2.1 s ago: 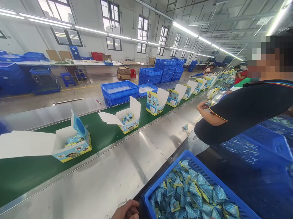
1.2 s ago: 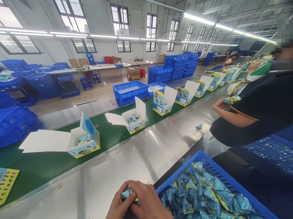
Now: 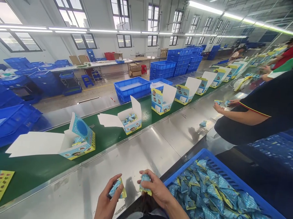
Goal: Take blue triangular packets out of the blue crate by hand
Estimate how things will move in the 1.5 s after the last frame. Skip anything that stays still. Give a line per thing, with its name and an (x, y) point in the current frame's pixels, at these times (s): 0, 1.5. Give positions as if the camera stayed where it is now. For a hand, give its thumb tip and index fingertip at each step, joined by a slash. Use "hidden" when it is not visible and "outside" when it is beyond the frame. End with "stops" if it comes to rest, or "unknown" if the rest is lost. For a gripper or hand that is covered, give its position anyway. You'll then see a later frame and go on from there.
blue triangular packet: (117, 189) (94, 177)
blue triangular packet: (146, 184) (149, 171)
left hand: (122, 181)/(120, 176) (100, 171)/(98, 168)
right hand: (143, 181)/(143, 174) (148, 164)/(148, 161)

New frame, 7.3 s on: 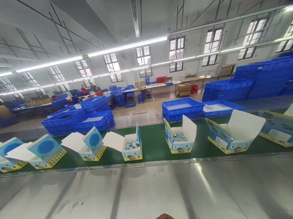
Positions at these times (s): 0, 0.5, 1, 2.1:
blue triangular packet: hidden (166, 217) (129, 184) (133, 201)

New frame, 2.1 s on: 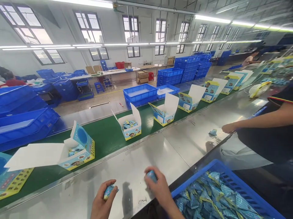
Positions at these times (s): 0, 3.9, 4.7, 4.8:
blue triangular packet: hidden outside (115, 207) (111, 205)
blue triangular packet: hidden outside (133, 211) (142, 193)
left hand: (118, 180)/(115, 180) (152, 208)/(155, 197) (117, 191)/(121, 191) (114, 190)/(118, 189)
right hand: (145, 177)/(145, 173) outside/(207, 214) (123, 207)/(125, 190) (136, 185)/(137, 187)

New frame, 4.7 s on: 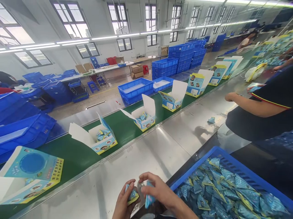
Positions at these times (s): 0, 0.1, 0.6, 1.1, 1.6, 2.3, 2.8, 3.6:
blue triangular packet: (132, 194) (128, 193) (124, 192) (104, 181) (108, 185) (107, 183) (106, 183) (118, 185)
blue triangular packet: (150, 194) (155, 178) (165, 172) (173, 161) (170, 159) (160, 170) (157, 174) (156, 177)
left hand: (132, 180)/(134, 181) (129, 180)/(131, 179) (125, 179)/(128, 177) (112, 172)/(109, 170) (116, 177)/(114, 173) (114, 173)/(113, 172) (111, 174)/(110, 173) (121, 176)/(119, 175)
right hand: (141, 192)/(139, 179) (149, 172)/(149, 175) (163, 166)/(162, 163) (167, 160)/(167, 155) (163, 160)/(163, 154) (157, 169)/(155, 161) (156, 169)/(154, 161) (151, 175)/(149, 168)

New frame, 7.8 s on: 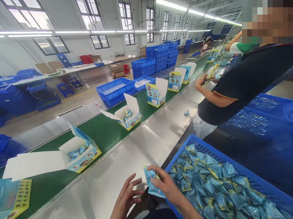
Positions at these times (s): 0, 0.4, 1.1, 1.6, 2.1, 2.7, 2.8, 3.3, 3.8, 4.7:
blue triangular packet: (149, 175) (128, 201) (125, 207) (105, 197) (114, 198) (101, 203) (88, 202) (82, 201) (87, 201) (75, 204)
blue triangular packet: (157, 189) (137, 211) (137, 208) (144, 178) (146, 172) (152, 160) (153, 159) (161, 149) (158, 149) (150, 159)
left hand: (131, 181)/(136, 175) (122, 190)/(125, 179) (130, 192)/(131, 190) (108, 185)/(110, 182) (113, 193)/(118, 187) (105, 189)/(103, 188) (97, 188)/(94, 187) (91, 188)/(85, 186) (96, 189)/(90, 188) (86, 191)/(79, 190)
right hand: (151, 183)/(147, 173) (128, 208)/(121, 195) (129, 209)/(128, 196) (141, 179)/(143, 170) (146, 166)/(145, 165) (151, 155)/(150, 151) (151, 154)/(150, 150) (159, 146)/(159, 142) (153, 149)/(154, 144) (147, 154)/(148, 149)

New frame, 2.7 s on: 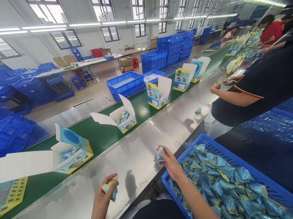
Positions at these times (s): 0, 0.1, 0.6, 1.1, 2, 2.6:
blue triangular packet: (110, 189) (99, 186) (94, 185) (98, 185) (88, 187) (104, 184)
blue triangular packet: (160, 155) (161, 154) (171, 144) (167, 145) (158, 153) (149, 169)
left hand: (114, 177)/(112, 175) (107, 175)/(104, 174) (102, 175)/(96, 172) (106, 176)/(100, 174) (97, 177)/(90, 175) (109, 172)/(104, 171)
right hand: (160, 150)/(158, 146) (160, 149)/(159, 145) (169, 141)/(168, 138) (162, 144)/(163, 139) (156, 149)/(156, 144) (144, 165)/(146, 163)

